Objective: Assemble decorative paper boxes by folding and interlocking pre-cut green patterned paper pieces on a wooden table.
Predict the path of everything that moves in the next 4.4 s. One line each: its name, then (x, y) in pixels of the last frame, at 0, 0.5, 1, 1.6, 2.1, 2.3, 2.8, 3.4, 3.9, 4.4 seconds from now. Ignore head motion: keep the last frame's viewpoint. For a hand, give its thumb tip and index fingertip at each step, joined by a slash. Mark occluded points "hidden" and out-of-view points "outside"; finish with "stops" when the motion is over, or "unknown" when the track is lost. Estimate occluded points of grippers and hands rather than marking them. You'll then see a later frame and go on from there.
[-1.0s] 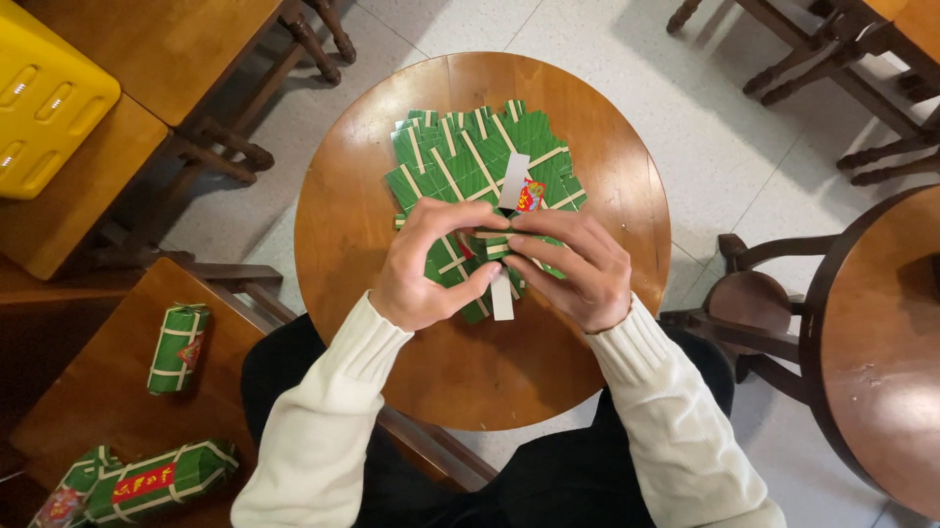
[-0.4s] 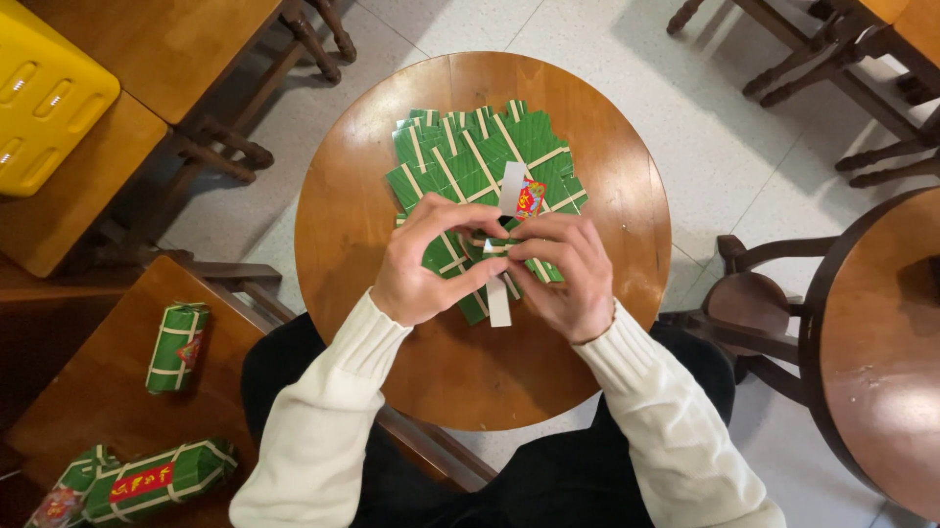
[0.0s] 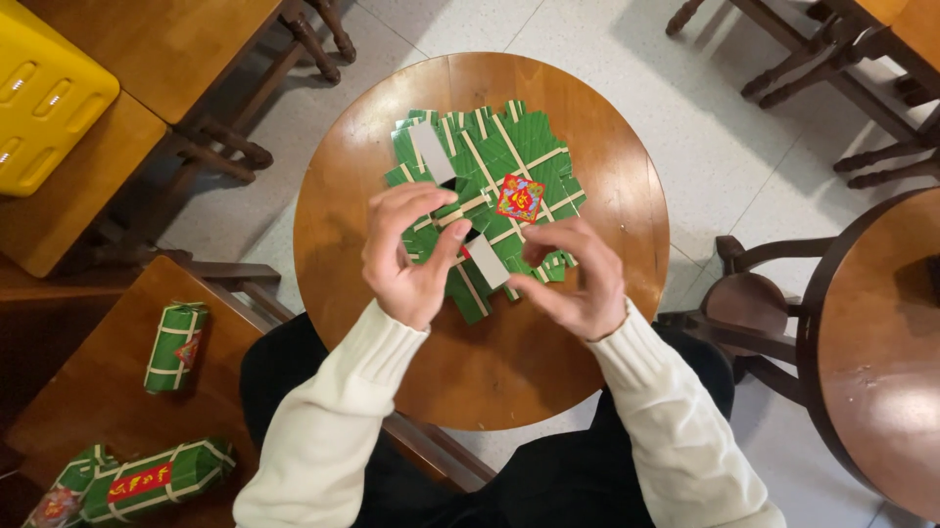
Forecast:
green cylindrical paper box with red label: (461, 223) (490, 229) (494, 227) (491, 228) (495, 229) (497, 230) (500, 231) (504, 235) stops
left hand: (465, 218)/(445, 195) (463, 219)/(409, 194) (491, 226)/(493, 214) (484, 224)/(494, 215) (500, 233)/(499, 238) (500, 234)/(498, 241) (503, 232)/(497, 240) (507, 240)/(504, 245) (507, 242)/(503, 247) (514, 248)/(508, 250)
right hand: (508, 276)/(527, 231) (531, 237)/(537, 204) (519, 234)/(518, 229) (520, 237)/(510, 237) (521, 225)/(521, 225) (527, 225)/(527, 228) (532, 228)/(529, 234) (532, 239)/(528, 250) (532, 242)/(532, 253) (534, 250)/(534, 261)

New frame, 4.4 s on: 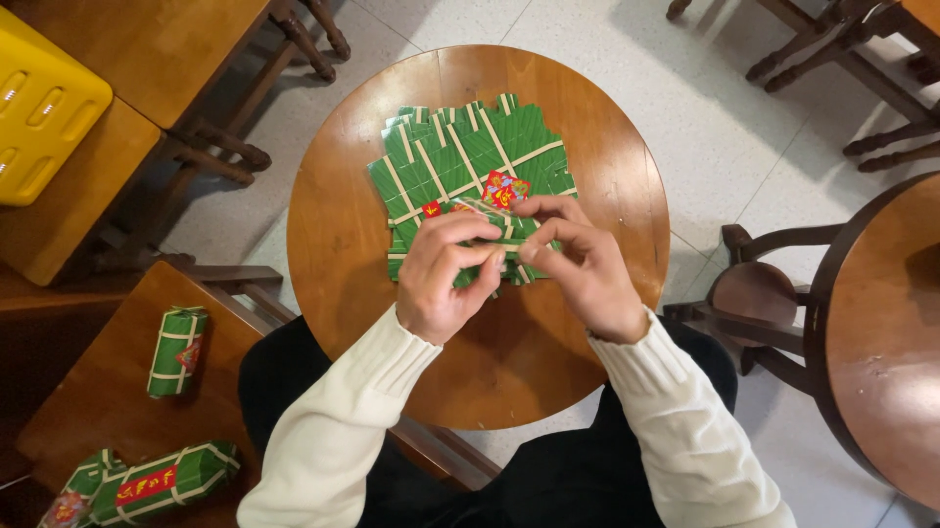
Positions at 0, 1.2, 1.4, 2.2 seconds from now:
green cylindrical paper box with red label: (492, 239) (489, 246) (460, 211) (498, 191)
left hand: (502, 249)/(496, 251) (497, 258)/(487, 241) (442, 239)/(423, 215) (427, 206)/(424, 182)
right hand: (524, 249)/(525, 261) (511, 250)/(510, 251) (507, 266)/(526, 191) (580, 194)/(563, 161)

